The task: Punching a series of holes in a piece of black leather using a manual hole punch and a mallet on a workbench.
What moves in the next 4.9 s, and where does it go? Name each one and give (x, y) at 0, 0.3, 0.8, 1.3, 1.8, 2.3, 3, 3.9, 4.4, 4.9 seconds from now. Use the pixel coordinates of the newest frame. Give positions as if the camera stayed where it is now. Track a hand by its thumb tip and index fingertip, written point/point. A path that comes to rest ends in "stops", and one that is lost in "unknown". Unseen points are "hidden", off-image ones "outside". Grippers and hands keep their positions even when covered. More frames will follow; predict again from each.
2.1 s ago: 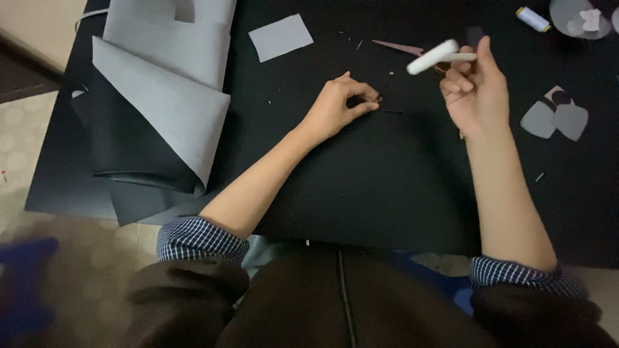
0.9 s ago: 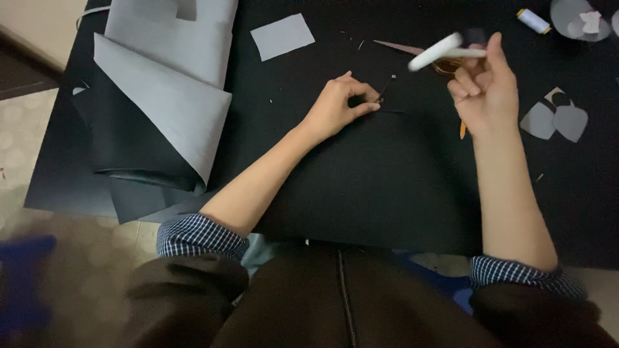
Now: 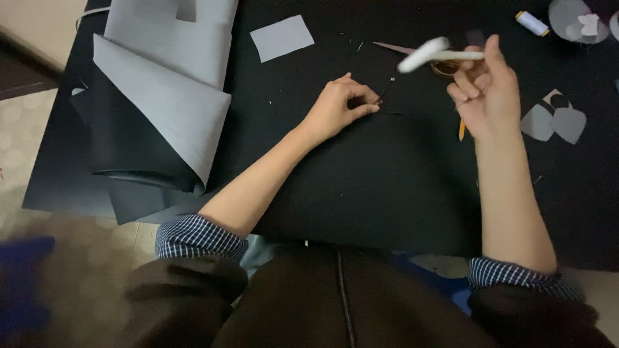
white mallet: (443, 55) (443, 54) (443, 62) (491, 76) (411, 105) (401, 95) (417, 115) (409, 94) stops
dark metal hole punch: (385, 91) (385, 91) (385, 90) (383, 84) (380, 98) (381, 96) (376, 101) (386, 101) stops
left hand: (377, 110)/(378, 105) (378, 110)/(379, 104) (377, 109)/(380, 103) (378, 108)/(376, 104) (382, 116)/(381, 106) (365, 111)/(377, 102) (368, 106)/(380, 95) (368, 108)/(379, 95) (368, 108)/(379, 94) (353, 109)/(366, 96)
right hand: (495, 41)/(471, 51) (501, 40)/(477, 52) (494, 42)/(471, 54) (580, 47)/(539, 54) (380, 90)/(387, 92) (388, 92)/(383, 104) (375, 99)/(381, 104) (392, 80)/(391, 91) (397, 79)/(397, 87) (383, 92)/(389, 96)

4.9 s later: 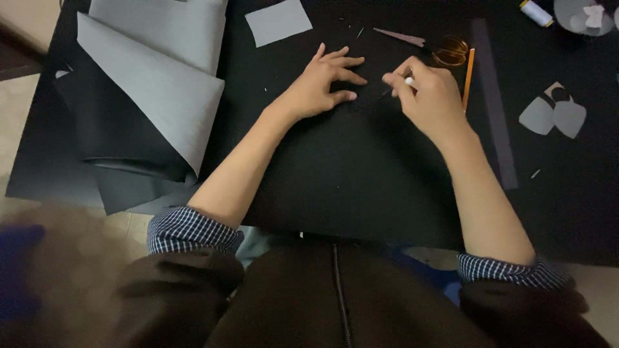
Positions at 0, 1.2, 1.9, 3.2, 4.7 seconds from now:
white mallet: (411, 82) (405, 84) (400, 85) (475, 53) (388, 42)
dark metal hole punch: (389, 91) (405, 69) (400, 71) (394, 69) (368, 57)
left hand: (354, 97)/(367, 84) (359, 88)/(366, 73) (357, 86)/(366, 72) (391, 87)/(385, 84) (370, 71)/(367, 64)
right hand: (386, 80)/(392, 83) (390, 76)/(385, 83) (390, 81)/(379, 80) (543, 24)/(511, 46) (420, 68)/(408, 69)

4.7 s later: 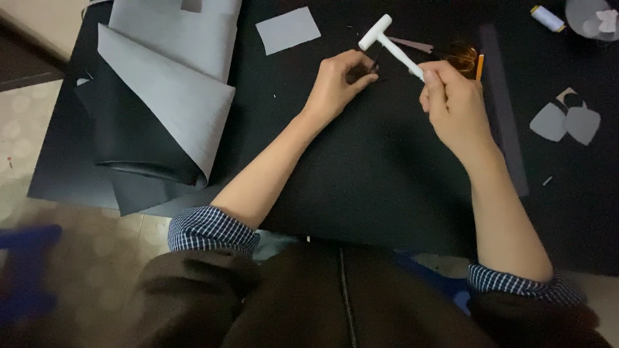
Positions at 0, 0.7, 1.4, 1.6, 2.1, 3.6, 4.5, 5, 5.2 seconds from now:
white mallet: (394, 49) (423, 38) (416, 56) (428, 39) (402, 64) (484, 4) (509, 4) (456, 15) (415, 55)
right hand: (426, 75)/(414, 76) (439, 69)/(441, 69) (433, 75)/(438, 71) (451, 66)/(453, 65) (423, 86)/(426, 82) (482, 60)/(471, 66) (485, 61)/(482, 61) (455, 69)/(439, 69) (423, 78)/(418, 91)

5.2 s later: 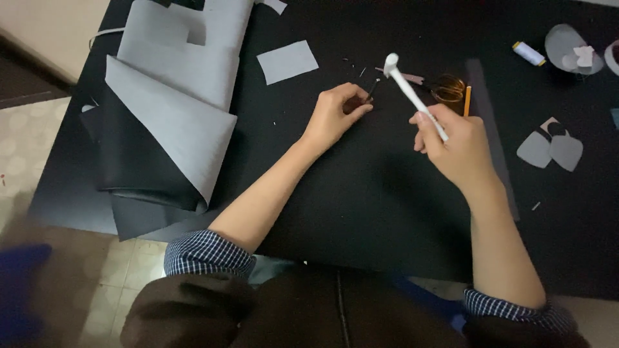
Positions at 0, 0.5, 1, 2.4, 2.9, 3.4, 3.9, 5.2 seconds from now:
white mallet: (408, 91) (416, 73) (438, 64) (399, 93) (427, 72) (407, 89) (443, 88) (377, 111)
dark metal hole punch: (372, 91) (373, 90) (374, 88) (372, 96) (373, 96) (373, 92) (375, 94) (390, 108)
left hand: (371, 107)/(368, 101) (370, 107)/(368, 101) (372, 104)/(369, 100) (371, 107)/(367, 104) (372, 110)/(367, 106) (369, 109)/(364, 105) (372, 111)/(367, 107) (370, 124)/(377, 123)
right hand: (417, 112)/(412, 123) (429, 106)/(417, 122) (449, 100)/(438, 121) (413, 115)/(418, 129) (443, 101)/(432, 115) (425, 110)/(422, 124) (427, 114)/(425, 109) (380, 111)/(382, 119)

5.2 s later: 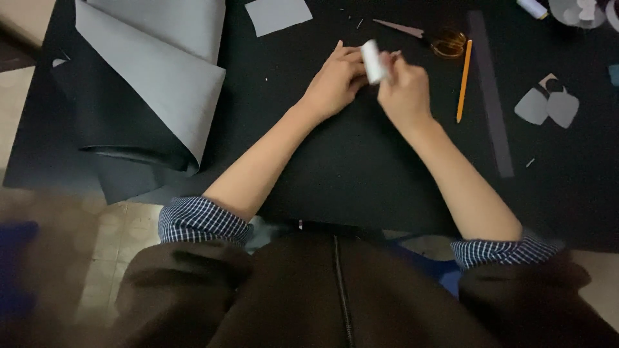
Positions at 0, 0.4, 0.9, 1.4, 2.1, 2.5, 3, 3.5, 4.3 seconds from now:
white mallet: (375, 64) (386, 56) (380, 64) (385, 65) (374, 80) (369, 86) (411, 48) (439, 39) (422, 47)
dark metal hole punch: (390, 60) (400, 51) (397, 53) (400, 55) (395, 65) (385, 68) (387, 76) (399, 68) (391, 75)
right hand: (379, 64)/(380, 74) (385, 66)/(385, 55) (384, 58)/(386, 72) (387, 60)/(384, 68) (385, 83)/(383, 73) (384, 85)/(385, 81) (395, 51)/(386, 74) (417, 40)/(400, 65) (403, 48)/(392, 72)

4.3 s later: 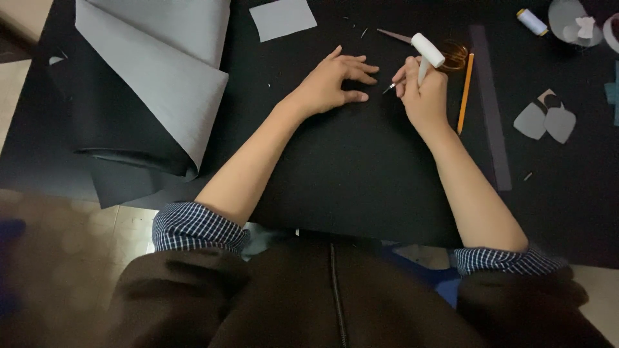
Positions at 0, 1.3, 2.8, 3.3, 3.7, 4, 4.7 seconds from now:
white mallet: (426, 59) (399, 69) (414, 33) (418, 33) (429, 27) (422, 32) (417, 40)
dark metal hole punch: (394, 85) (400, 70) (375, 46) stops
left hand: (366, 100)/(377, 83) (383, 96)/(391, 82) (370, 72)/(369, 64) stops
right hand: (406, 59)/(395, 81) (388, 72)/(384, 81) (424, 69)/(420, 52) (431, 69)/(425, 60) (438, 70)/(432, 56) (430, 71)/(423, 68) (428, 72)/(421, 73)

